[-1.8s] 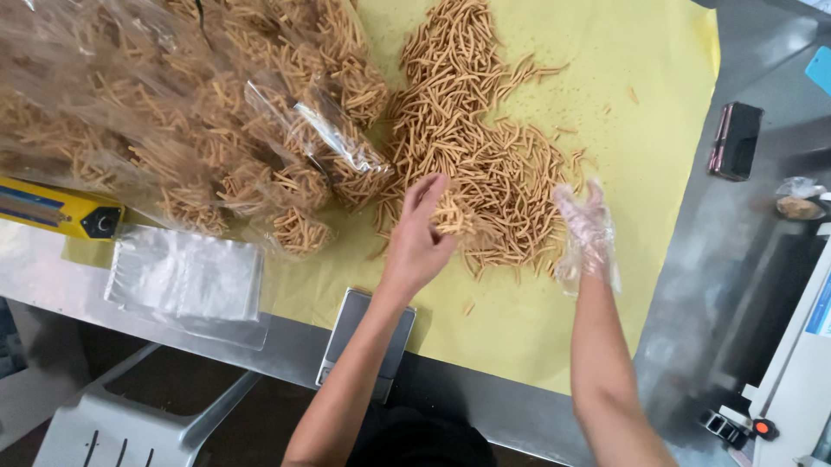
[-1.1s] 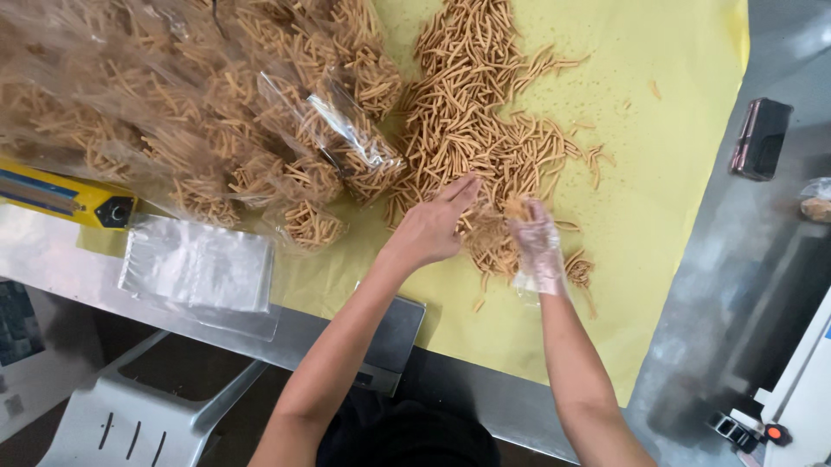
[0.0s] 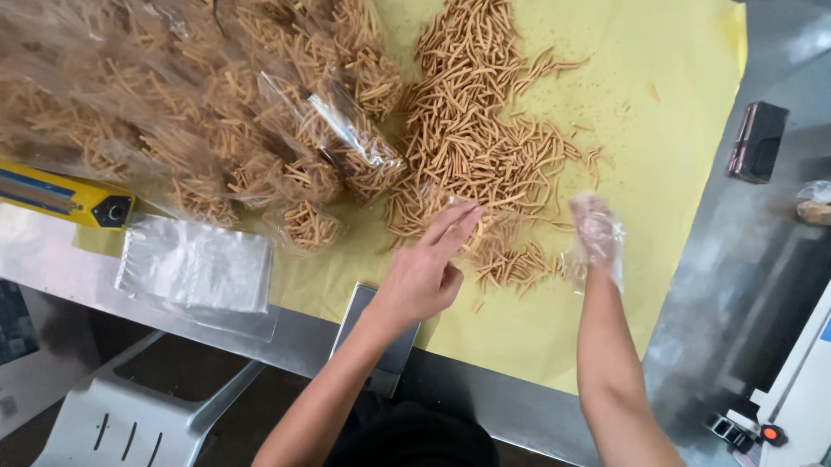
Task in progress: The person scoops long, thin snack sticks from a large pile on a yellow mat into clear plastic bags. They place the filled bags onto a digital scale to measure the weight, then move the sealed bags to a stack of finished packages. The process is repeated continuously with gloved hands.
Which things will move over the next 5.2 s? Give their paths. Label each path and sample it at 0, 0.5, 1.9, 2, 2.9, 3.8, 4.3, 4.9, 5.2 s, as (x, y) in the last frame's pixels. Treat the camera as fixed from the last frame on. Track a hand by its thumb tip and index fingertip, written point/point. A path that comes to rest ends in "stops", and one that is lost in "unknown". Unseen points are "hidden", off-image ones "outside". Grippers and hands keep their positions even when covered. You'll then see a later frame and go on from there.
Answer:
clear plastic bag: (478, 231) (453, 226) (366, 353) (369, 359) (346, 374) (336, 389) (343, 409) stops
small bunch of snack sticks: hidden hidden hidden hidden hidden hidden (503, 316) (529, 278) (420, 399)
left hand: (442, 271)/(473, 214) (432, 251)/(449, 210) (387, 388)/(397, 345) (379, 378)/(386, 348) (355, 405)/(351, 352) (346, 411)/(356, 380) (313, 406)/(328, 388) (303, 399)/(316, 379) (311, 399)/(322, 380)
right hand: (581, 205)/(601, 190) (471, 202)/(476, 198) (517, 321)/(523, 315) (511, 326)/(516, 319) (370, 373)/(358, 358) (385, 391)/(383, 371) (486, 321)/(493, 308) (513, 279)/(518, 274) (409, 411)/(408, 397)

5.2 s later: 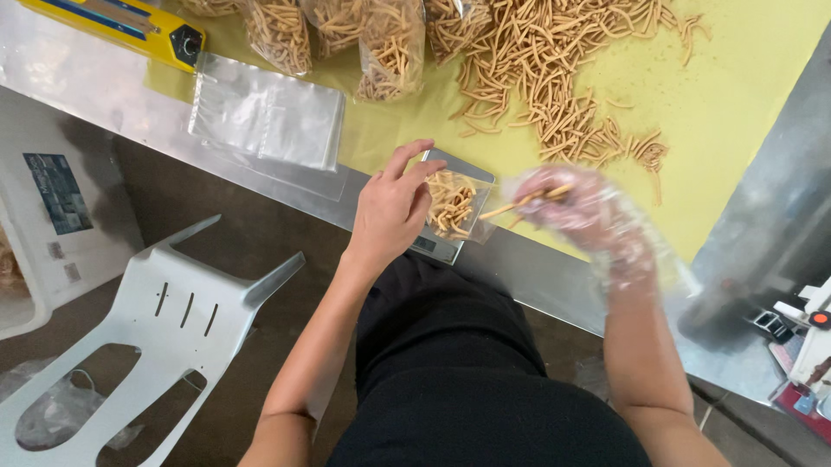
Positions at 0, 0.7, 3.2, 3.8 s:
small bunch of snack sticks: (532, 198) (500, 209) hidden hidden
right hand: (519, 210)/(518, 199) (491, 221)/(486, 206) (527, 198)/(539, 186) (527, 206)/(537, 185)

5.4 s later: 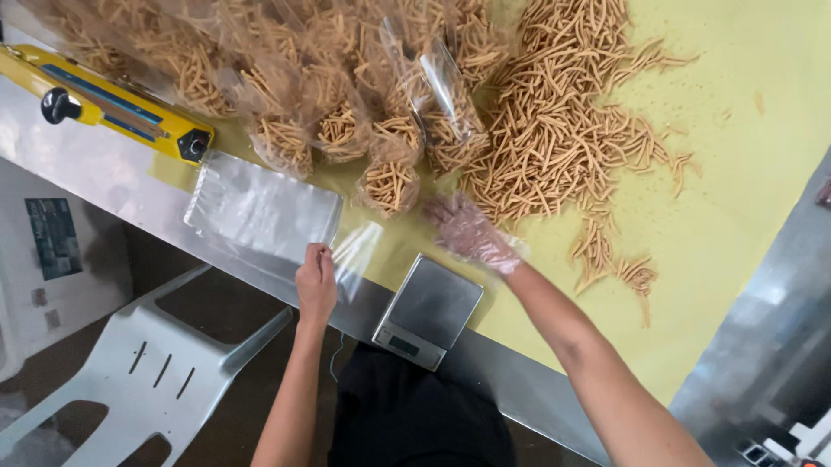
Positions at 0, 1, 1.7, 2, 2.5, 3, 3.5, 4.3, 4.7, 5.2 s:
clear plastic bag: (351, 256) (385, 252) (425, 247) (432, 213) (475, 157) (462, 200) (504, 139) (530, 164) (556, 159) (592, 152)
pile of loose snack sticks: (569, 119) (577, 73) (602, 82) (597, 75) (582, 94) (584, 97) (595, 137) stops
large handful of snack sticks: hidden hidden hidden hidden hidden hidden hidden (730, 134) (671, 172) (646, 153)
left hand: (329, 253)/(327, 250) (368, 271)/(364, 239) (443, 227)/(438, 218) (448, 246)/(455, 240) (480, 207)/(500, 176) (473, 238)/(483, 226) (518, 181)/(544, 144) (575, 170)/(594, 151) (599, 203)/(625, 145) (614, 186)/(630, 111)
right hand: (438, 226)/(438, 194) (520, 110)/(522, 95) (559, 56)/(564, 25) (476, 67)/(482, 23) (596, 11)/outside outside (583, 99)/(573, 40) (720, 137)/(725, 121) (651, 167)/(689, 158) (696, 167)/(726, 117)

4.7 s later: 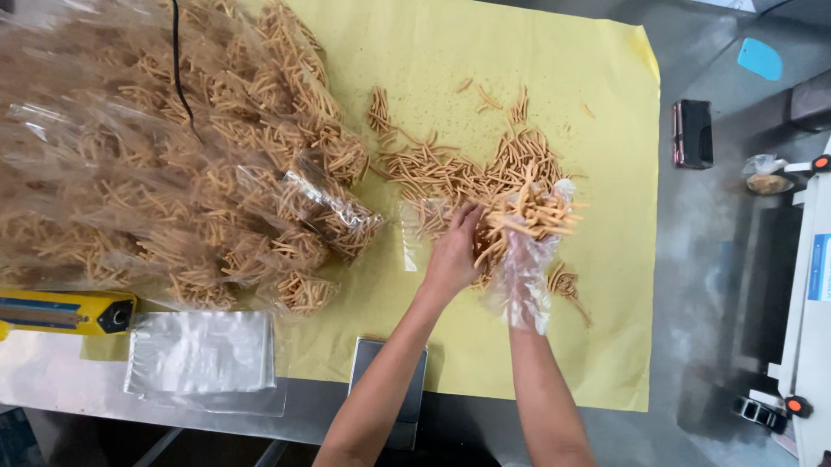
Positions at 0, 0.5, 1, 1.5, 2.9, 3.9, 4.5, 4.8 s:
clear plastic bag: (431, 233) (445, 226) (440, 214) (447, 226) (413, 270) (367, 413) (371, 426) (376, 408)
large handful of snack sticks: (530, 214) (483, 216) hidden hidden hidden hidden hidden hidden
left hand: (482, 258)/(480, 206) (475, 247)/(460, 186) (446, 241)/(431, 185) (439, 251)/(433, 198) (412, 284)/(394, 233) (367, 449)/(366, 392) outside/(377, 426) (381, 450)/(382, 398)
right hand: (509, 216)/(541, 197) (515, 222)/(531, 171) (533, 204)/(552, 183) (479, 226)/(508, 193) (539, 225)/(554, 202) (537, 293)/(539, 292) (460, 277)/(489, 250) (463, 278)/(491, 256)

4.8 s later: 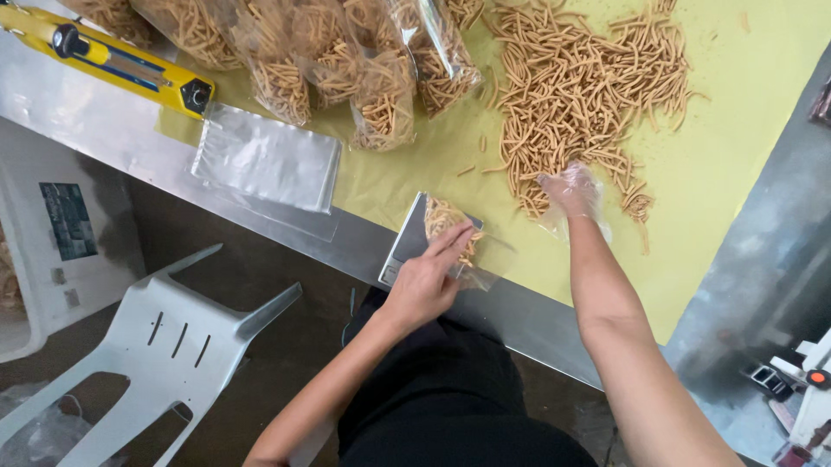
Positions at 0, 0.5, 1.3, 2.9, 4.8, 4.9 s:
clear plastic bag: (457, 239) (450, 238) (444, 241) (438, 244) outside outside
handful of snack sticks: hidden (597, 181) (500, 243) (570, 213) hidden hidden
left hand: (448, 280)/(468, 229) (440, 268)/(457, 235) (424, 262)/(451, 224) (399, 264)/(408, 239) outside outside
right hand: (540, 179)/(573, 166) (579, 191)/(590, 195) (478, 253)/(502, 223) (557, 209)/(561, 211) unknown

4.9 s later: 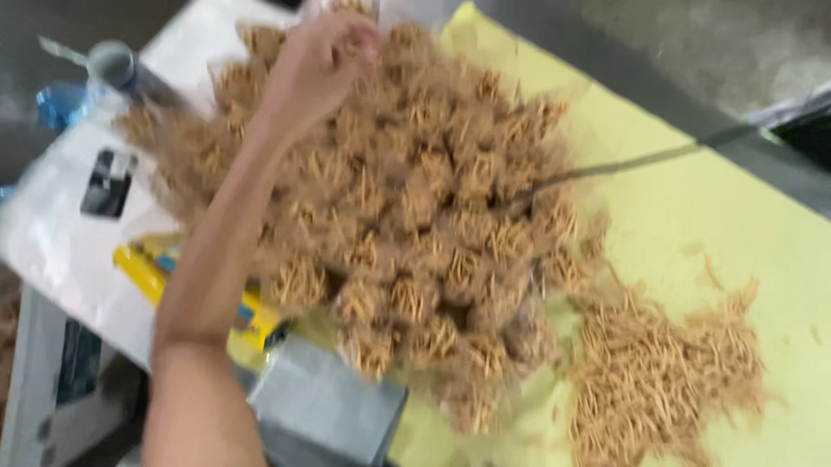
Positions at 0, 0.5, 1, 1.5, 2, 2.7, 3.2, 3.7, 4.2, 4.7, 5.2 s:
clear plastic bag: hidden hidden hidden (317, 413) (290, 435) outside outside outside outside outside outside
pile of loose snack sticks: (656, 376) (656, 376) (656, 376) (656, 376) (687, 370) (687, 401) stops
left hand: (356, 76)/(361, 72) (384, 446)/(366, 422) (362, 434)/(360, 429) (361, 426)/(357, 409) (292, 446)/(294, 441) outside outside outside outside outside outside
right hand: (568, 444)/(575, 429) outside outside outside (610, 406)/(694, 404) outside outside outside outside/(472, 461) outside/(477, 459) (551, 454)/(537, 419)

